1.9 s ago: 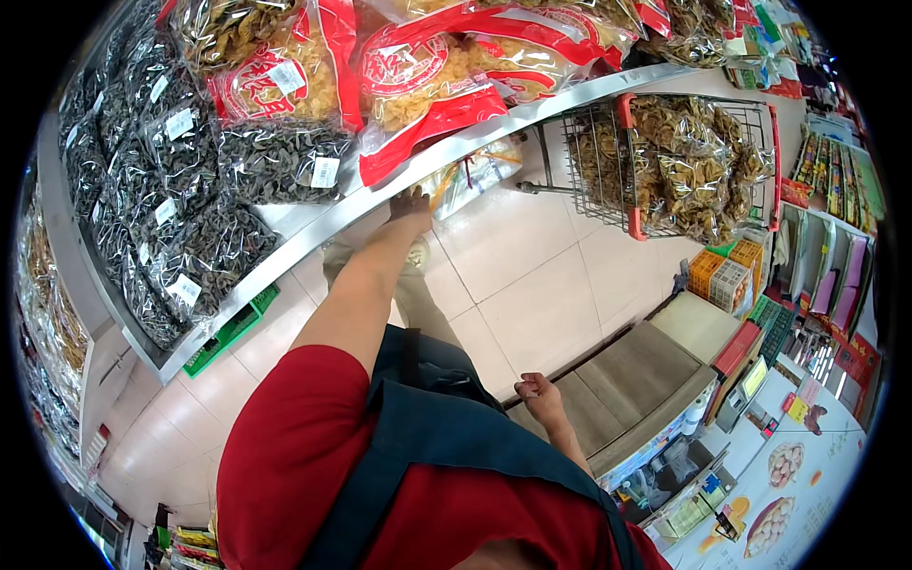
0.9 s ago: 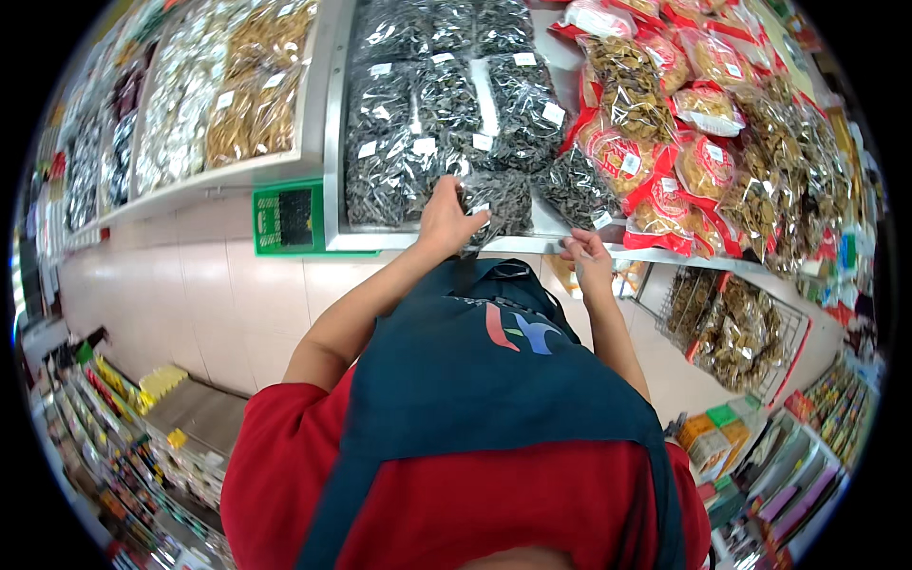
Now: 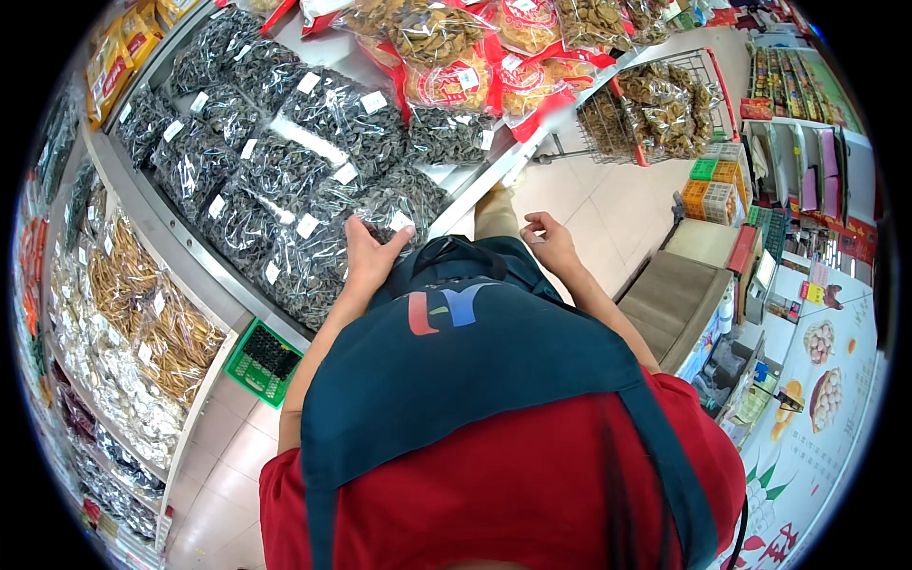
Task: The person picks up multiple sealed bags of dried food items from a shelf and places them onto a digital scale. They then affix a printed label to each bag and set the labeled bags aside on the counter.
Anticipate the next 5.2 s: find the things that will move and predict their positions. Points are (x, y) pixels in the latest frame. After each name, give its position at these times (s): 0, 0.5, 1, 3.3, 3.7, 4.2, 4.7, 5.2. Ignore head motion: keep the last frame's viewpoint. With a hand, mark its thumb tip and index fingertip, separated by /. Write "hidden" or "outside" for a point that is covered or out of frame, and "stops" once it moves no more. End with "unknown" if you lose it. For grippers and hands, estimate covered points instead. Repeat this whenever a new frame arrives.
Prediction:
clear bag of black fungus: (450, 135) (450, 135) (438, 145) (390, 176) (412, 163) (405, 168) (415, 165) (415, 165)
clear bag of black fungus: (191, 164) (191, 164) (191, 164) (191, 164) (191, 164) (195, 161) (178, 184) (183, 187)
left hand: (409, 230)/(372, 225) (403, 226)/(372, 221) (434, 192)/(420, 154) (398, 194)/(350, 198) (361, 246)/(335, 216) (211, 161)/(172, 184) (213, 189)/(173, 185) (233, 186)/(187, 178)
right hand: (524, 233)/(528, 220) (501, 176)/(505, 154) (479, 147)/(476, 116) (368, 128)/(381, 101) (419, 164)/(418, 127) (373, 140)/(370, 105) (249, 69)/(265, 43) (208, 82)/(223, 76)

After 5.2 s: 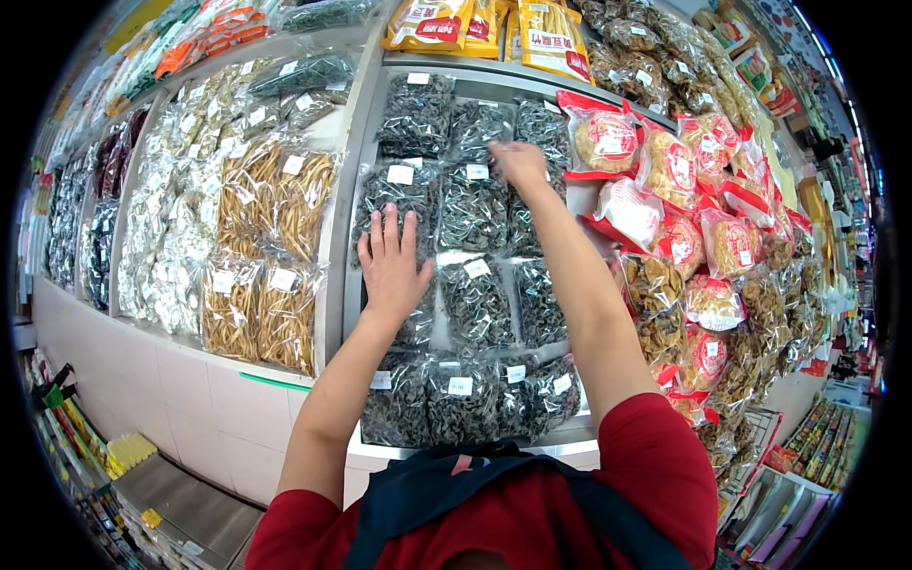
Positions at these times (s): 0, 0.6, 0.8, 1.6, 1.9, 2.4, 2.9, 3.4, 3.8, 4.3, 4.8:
clear bag of black fungus: (529, 221) (529, 221) (529, 221) (538, 208) (533, 204) (536, 202) (559, 311) stops
clear bag of black fungus: (473, 207) (473, 207) (473, 207) (473, 207) (473, 207) (473, 207) (473, 207) (473, 207) (473, 207) (470, 200) (478, 309)
clear bag of black fungus: (395, 208) (398, 205) (396, 206) (397, 211) (397, 211) (397, 211) (397, 211) (397, 211) (397, 211) (401, 202) (401, 306)
bag of dark green seaweed: (302, 74) (302, 74) (302, 74) (295, 75) outside hidden hidden hidden hidden hidden hidden
left hand: (428, 261)/(410, 214) (433, 263)/(417, 215) (431, 262)/(413, 214) (312, 63)/(293, 80) outside (479, 234)/(482, 210) (473, 321)/(482, 259) (478, 317)/(441, 270) (478, 315)/(444, 265) (423, 232)/(374, 175) (419, 312)/(370, 265)
right hand: (492, 150)/(503, 159) (485, 155)/(499, 138) (513, 165)/(538, 144) (508, 241)/(566, 213) (508, 238)/(565, 211) (521, 224)/(572, 198) (546, 350)/(606, 313) (537, 354)/(591, 325) (538, 353)/(590, 325) (465, 214)/(503, 208) (487, 316)/(539, 274)

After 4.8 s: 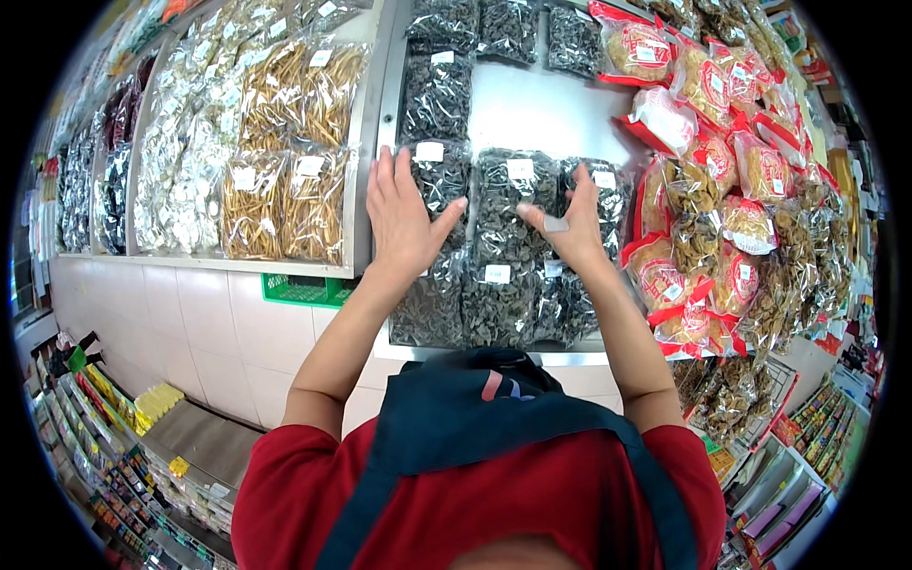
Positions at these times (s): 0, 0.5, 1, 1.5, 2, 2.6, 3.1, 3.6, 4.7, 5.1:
clear bag of black fungus: (507, 31) (507, 31) (513, 27) (463, 114) (411, 291) (482, 305) stops
clear bag of black fungus: (573, 40) (573, 40) (568, 39) (665, 183) (568, 304) (668, 339) (642, 365) (575, 304) stops
clear bag of black fungus: (436, 97) (436, 97) (436, 97) (436, 97) (436, 97) (436, 97) (436, 97) (436, 97) (453, 54) (595, 219)
bunch of bagged golden dried mushrooms: (690, 214) (690, 214) (690, 214) (690, 214) (690, 214) (690, 214) (690, 214) (690, 214) (812, 210) (767, 116)
left hand: (453, 196)/(402, 146) (480, 71)/(458, 58) (507, 30)/(512, 41) (418, 147)/(424, 132) (391, 354)/(389, 315) (585, 326)/(593, 291) (572, 323)/(588, 297) (477, 215)/(471, 195) (464, 76)/(426, 41) (569, 227)/(558, 170)
right hand: (524, 202)/(576, 166) (575, 66)/(582, 76) (578, 46)/(575, 52) (676, 219)/(672, 203) (578, 341)/(589, 321) (664, 369)/(670, 358) (639, 393)/(648, 379) (621, 325)/(655, 307) (796, 234)/(787, 228) (603, 223)/(604, 205)

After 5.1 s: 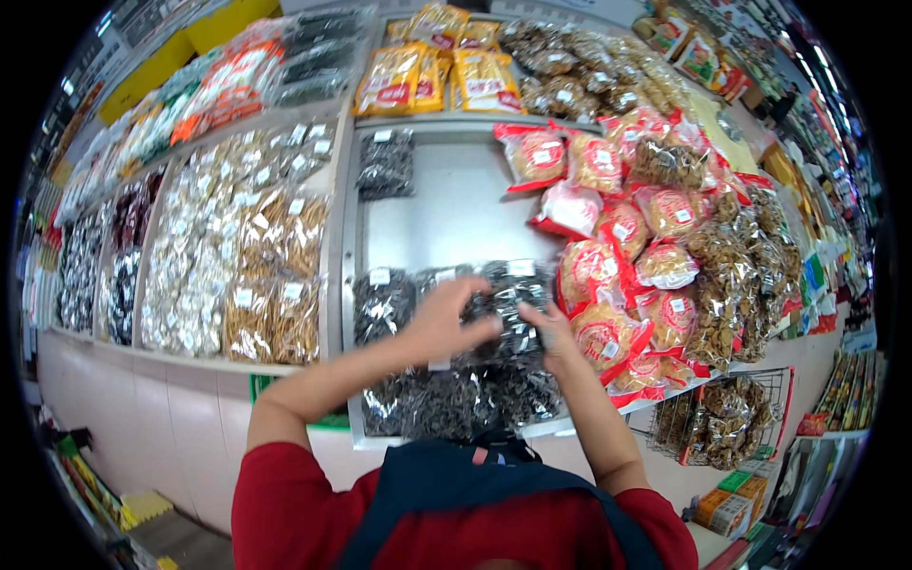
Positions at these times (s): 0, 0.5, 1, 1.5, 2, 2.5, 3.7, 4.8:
clear bag of black fungus: (514, 306) (565, 394) (552, 414) (512, 378) (526, 375) (551, 380) hidden hidden
clear bag of black fungus: (386, 162) (390, 159) (419, 182) (425, 184) (449, 361) (477, 332) (493, 323) hidden
bunch of bagged golden dried mushrooms: (670, 161) (670, 161) (670, 161) (670, 161) (670, 161) (670, 161) (670, 161) (662, 123)
left hand: (488, 315)/(473, 275) (394, 159)/(365, 163) (421, 172)/(417, 178) (414, 179)/(411, 180) (444, 367)/(423, 341) (368, 318)/(331, 290) (700, 252)/(680, 233) (665, 158)/(648, 129)
right hand: (520, 308)/(524, 295) (576, 391)/(583, 376) (563, 411)/(572, 400) (535, 395)/(564, 372) (540, 384)/(541, 364) (481, 350)/(507, 323) (707, 403)/(711, 391) (705, 362)/(707, 358)

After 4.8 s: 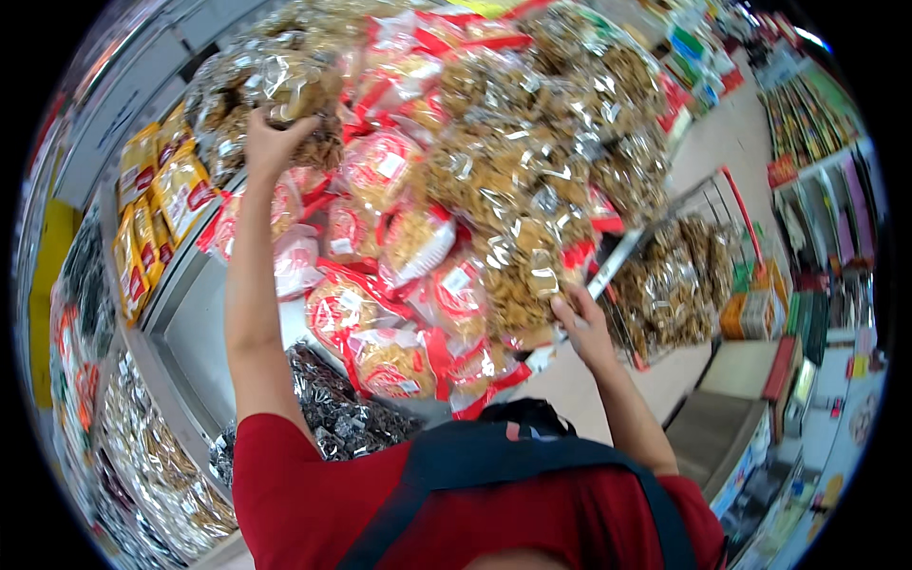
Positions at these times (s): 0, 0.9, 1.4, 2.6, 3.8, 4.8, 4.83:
bunch of bagged golden dried mushrooms: (292, 88) (510, 225) (494, 243) (768, 483) (750, 495) hidden hidden
left hand: (321, 122)/(289, 108) (495, 251)/(483, 226) (504, 274)/(466, 224) (748, 478)/(750, 461) (747, 491)/(744, 477) (732, 373)/(728, 367) (730, 369)/(725, 362)
right hand: (558, 301)/(563, 287) (532, 177)/(542, 171) (509, 186)/(523, 163) (757, 466)/(761, 467) (743, 502)/(735, 509) (751, 392)/(758, 381) (749, 386)/(756, 374)

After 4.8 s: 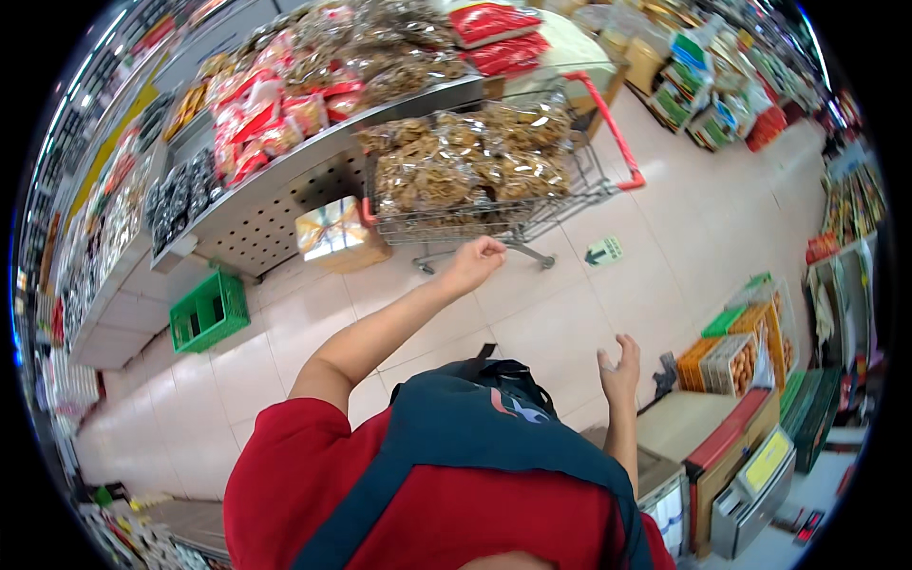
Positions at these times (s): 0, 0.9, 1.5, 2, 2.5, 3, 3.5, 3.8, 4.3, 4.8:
shopping cart with red handle: (484, 164) (491, 157) (538, 122) (551, 113) (513, 60) stops
clear bag of brown dried mushrooms: hidden hidden (319, 34) (319, 34) (326, 54) (278, 24) (363, 16) (371, 22) (371, 28) hidden
clear bag of brown dried mushrooms: hidden hidden (378, 12) (378, 12) (370, 20) (330, 31) (437, 28) (408, 41) (395, 49) (377, 44)
left hand: (503, 260)/(502, 253) (387, 222)/(384, 220) (413, 161)/(410, 159) (293, 61)/(283, 57) (310, 46)/(304, 47) (271, 31)/(270, 33) (331, 17)/(343, 20) (337, 19)/(354, 25) (340, 23)/(357, 28) unknown
right hand: (606, 358)/(625, 343) (605, 207)/(605, 216) (569, 162)/(553, 179) (582, 130)/(593, 136) (340, 36)/(347, 18) (325, 23)/(339, 16) (433, 1)/(437, 7) (416, 9)/(419, 21) (398, 16)/(399, 28) (383, 8)/(377, 16)

